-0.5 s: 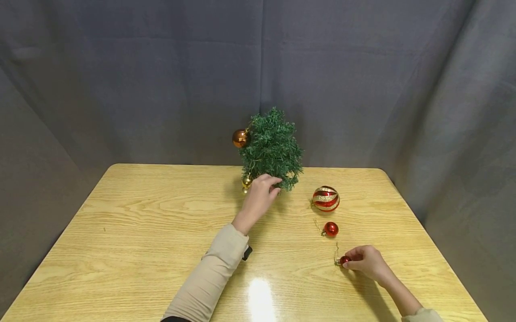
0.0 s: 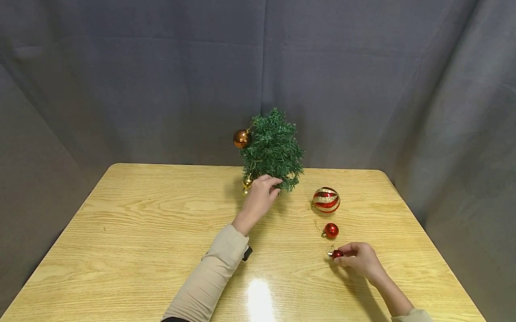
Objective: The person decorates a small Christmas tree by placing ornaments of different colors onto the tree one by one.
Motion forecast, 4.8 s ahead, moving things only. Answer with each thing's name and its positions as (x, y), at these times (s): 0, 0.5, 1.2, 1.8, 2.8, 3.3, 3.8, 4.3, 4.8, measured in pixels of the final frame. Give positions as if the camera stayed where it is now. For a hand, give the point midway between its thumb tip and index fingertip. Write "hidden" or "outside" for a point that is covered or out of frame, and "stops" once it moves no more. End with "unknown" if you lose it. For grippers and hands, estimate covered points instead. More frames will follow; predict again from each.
small dark red ball ornament: (337, 255) (330, 245) (318, 237) (311, 223) (301, 207) (297, 201) (294, 198) (292, 198) (289, 201)
right hand: (333, 251) (326, 242) (316, 233) (308, 221) (299, 204) (296, 199) (293, 196) stops

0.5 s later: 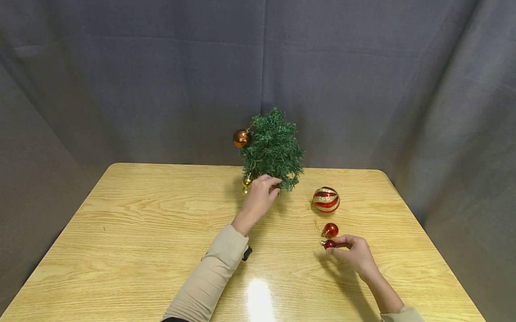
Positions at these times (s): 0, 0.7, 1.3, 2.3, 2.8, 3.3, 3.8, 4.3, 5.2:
small dark red ball ornament: (330, 245) (318, 237) (311, 223) (301, 207) (297, 201) (294, 198) (292, 198) (289, 201) (281, 205)
right hand: (326, 242) (315, 233) (308, 220) (299, 204) (296, 199) (293, 196) (292, 196) (289, 197) (283, 201)

